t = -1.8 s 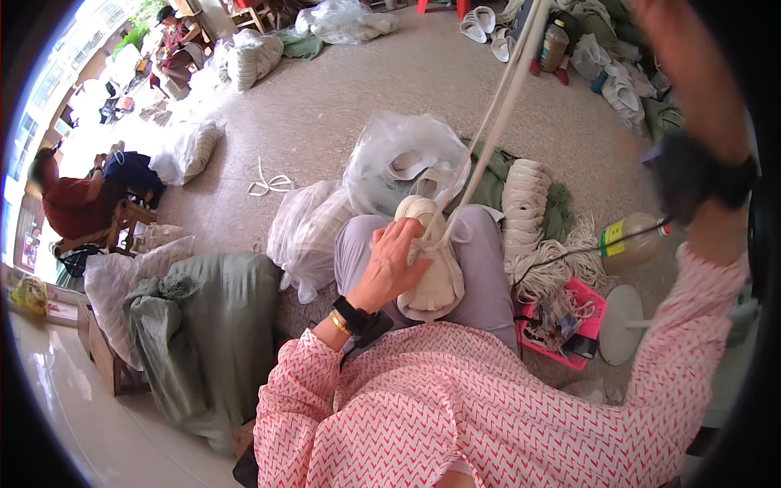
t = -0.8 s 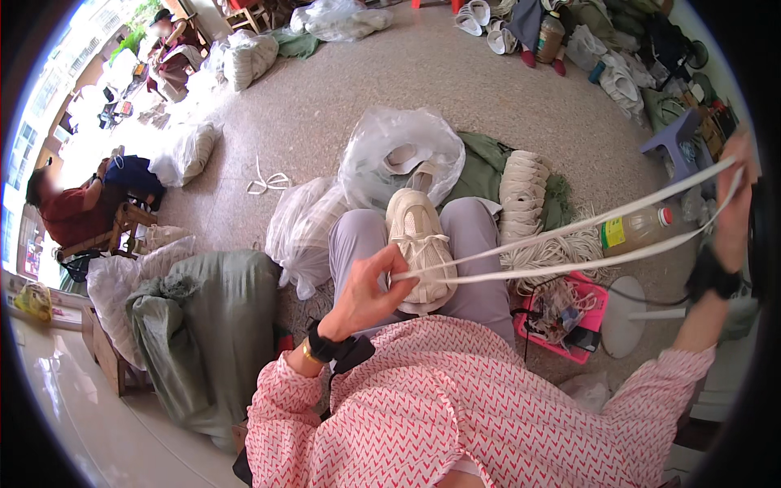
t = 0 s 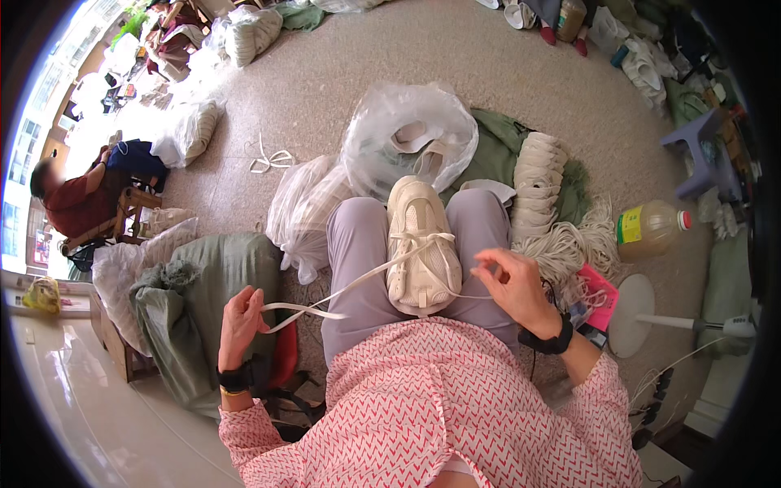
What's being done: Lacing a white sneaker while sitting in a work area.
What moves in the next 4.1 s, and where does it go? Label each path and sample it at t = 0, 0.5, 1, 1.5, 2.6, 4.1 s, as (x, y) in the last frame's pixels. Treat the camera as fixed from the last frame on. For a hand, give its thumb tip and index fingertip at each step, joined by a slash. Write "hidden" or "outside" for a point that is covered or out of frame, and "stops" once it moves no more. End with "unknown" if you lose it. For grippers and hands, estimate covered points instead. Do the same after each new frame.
white shoelace: (390, 264) (419, 242) stops
left hand: (266, 294)/(263, 304) (389, 247)/(385, 233) (400, 245)/(397, 239) (396, 249)/(393, 242) (403, 247)/(397, 238) (401, 240)/(392, 231)
right hand: (474, 271)/(479, 258) (452, 231)/(447, 217) (443, 232)/(438, 231) (439, 233)/(449, 245) (429, 243)/(430, 240) (446, 224)/(450, 214)

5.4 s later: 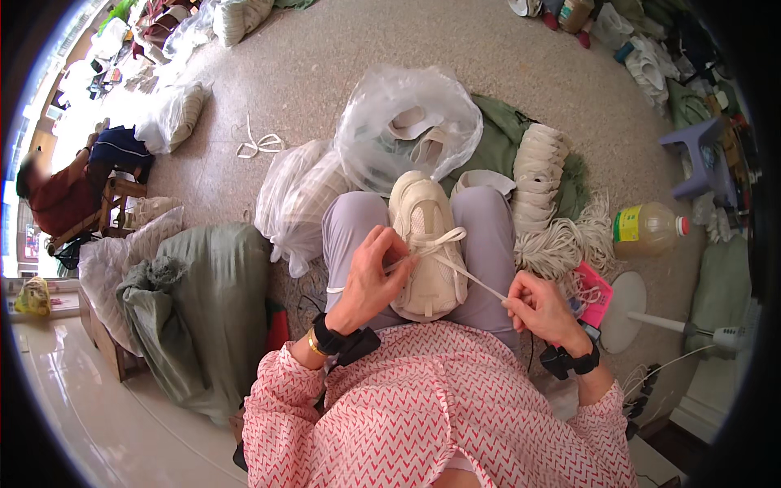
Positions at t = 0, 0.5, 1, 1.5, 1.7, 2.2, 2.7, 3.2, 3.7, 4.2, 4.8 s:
white shoelace: (432, 248) (432, 242) (423, 245) (422, 248) (421, 248) (419, 248) (419, 248) (414, 248) (404, 252) (407, 251) (402, 244)
left hand: (407, 257)/(398, 252) (412, 261)/(399, 260) (369, 288)/(353, 284) (353, 284)/(341, 284) (353, 283)/(341, 282) (345, 282)/(335, 282) (305, 283)/(298, 282) (262, 281)/(257, 282) (263, 285)/(259, 282) (257, 293)/(251, 294) (190, 272)/(186, 275)
right hand: (504, 299)/(513, 301) (454, 239)/(465, 225) (444, 245)/(452, 225) (450, 266)/(454, 255) (455, 261)/(454, 252) (467, 262)/(461, 255) (499, 263)/(495, 259) (555, 259)/(552, 252) (566, 249)/(565, 241) (569, 244)/(566, 237) (602, 233)/(600, 226)

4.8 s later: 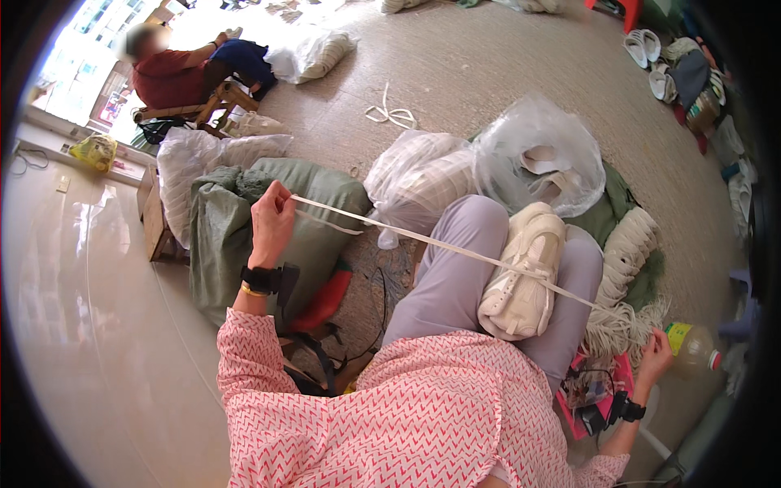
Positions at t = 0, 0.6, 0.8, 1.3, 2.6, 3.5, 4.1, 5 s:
white shoelace: (506, 266) (511, 270) (513, 273) (515, 275) (527, 276) stops
left hand: (292, 198)/(287, 200) (209, 187)/(208, 190) (208, 183)/(205, 186) (225, 161)/(224, 162) (464, 282)/(457, 275) (492, 276)/(480, 265) (507, 258)/(494, 249) (506, 261)/(500, 254)
right hand: (654, 336)/(655, 329) (680, 351)/(682, 347) (680, 362)/(683, 357) (673, 377)/(673, 374) (564, 283)/(556, 276) (568, 287)/(565, 282) (560, 291)/(562, 285) (559, 286)/(562, 280)

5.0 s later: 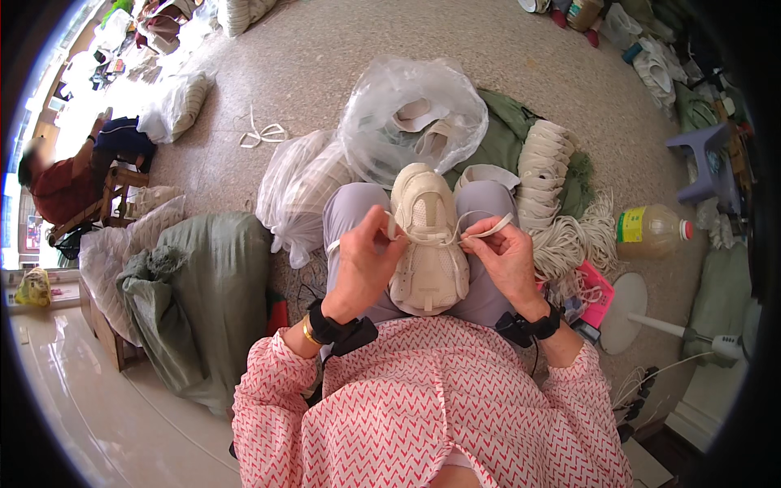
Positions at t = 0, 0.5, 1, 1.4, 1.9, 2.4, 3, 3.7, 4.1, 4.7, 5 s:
left hand: (399, 237)/(387, 234) (401, 236)/(381, 236) (402, 235)/(379, 236) (404, 236)/(389, 235) (405, 238)/(399, 237) (414, 258)/(403, 240) (413, 257)/(407, 238) (410, 253)/(406, 234) (411, 255)/(408, 236) (406, 251)/(406, 240) (405, 249)/(404, 240)
right hand: (468, 237)/(468, 231) (465, 236)/(466, 231) (457, 235)/(464, 230) (460, 239)/(465, 235) (457, 250)/(454, 233) (463, 254)/(464, 242) (460, 255)/(457, 248) (421, 249)/(422, 241) (419, 249)/(422, 242) (428, 255)/(427, 243) (438, 256)/(445, 255)

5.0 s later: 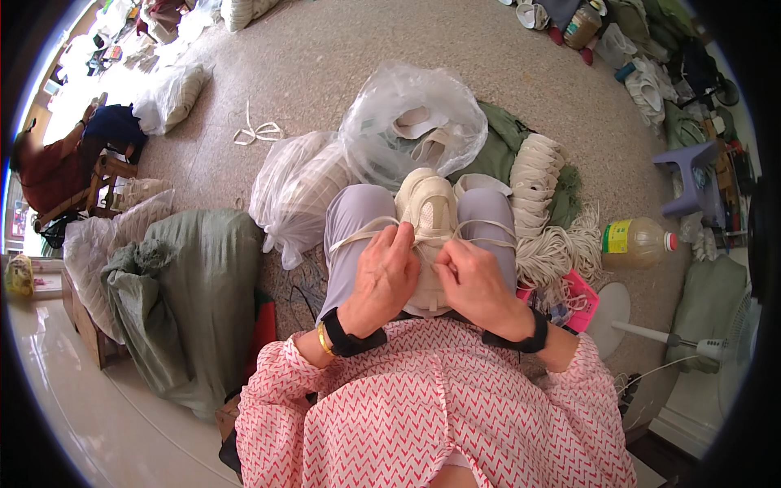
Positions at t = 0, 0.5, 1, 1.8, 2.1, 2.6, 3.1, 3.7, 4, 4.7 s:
white shoelace: (431, 239) (451, 255) (447, 250) (429, 246) (430, 246) (433, 248) (436, 246) (435, 248) (436, 248) (441, 249)
left hand: (408, 251)/(408, 242) (449, 266)/(451, 258) (425, 253)/(422, 252) (325, 249)/(318, 242) (378, 238)/(380, 224) (388, 254)/(379, 253) (394, 264)/(381, 268) (392, 261)/(372, 269) (397, 259)/(386, 265) (412, 258)/(401, 248)
right hand: (442, 259)/(448, 258) (473, 263)/(473, 265) (483, 260)/(484, 267) (524, 253)/(519, 250) (480, 262)/(479, 252) (481, 261)/(483, 258) (486, 266)/(490, 265) (480, 270)/(485, 271) (492, 271)/(496, 272) (554, 292)/(557, 296)

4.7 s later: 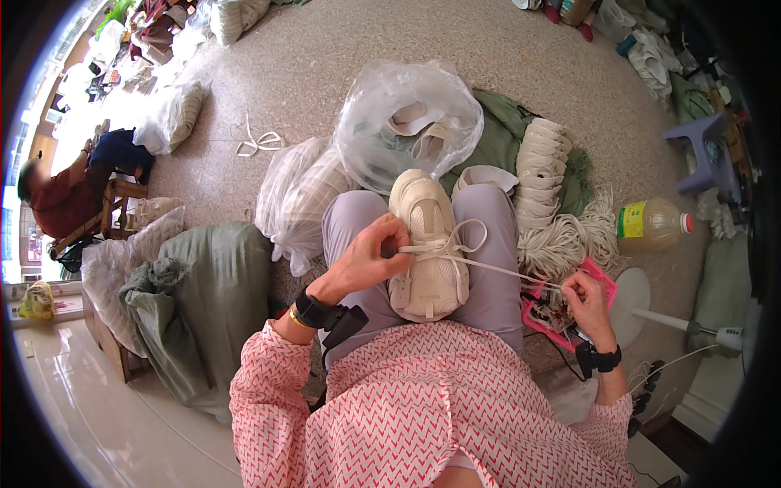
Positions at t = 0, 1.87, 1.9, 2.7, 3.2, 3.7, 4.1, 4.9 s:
white shoelace: (442, 250) (412, 268) (412, 268) (414, 266) (418, 261) stops
left hand: (409, 263)/(398, 253) (298, 334)/(274, 326) (299, 335)/(274, 326) (286, 341)/(264, 336) (381, 297)/(377, 282) (391, 259)/(382, 258) (388, 270)/(381, 267) (391, 268)/(380, 266)
right hand: (565, 288)/(567, 291) (447, 250)/(453, 246) (448, 250)/(453, 246) (456, 244)/(461, 242) (451, 258)/(457, 250) (450, 265)/(453, 257) (456, 268)/(456, 262) (454, 270)/(451, 262)

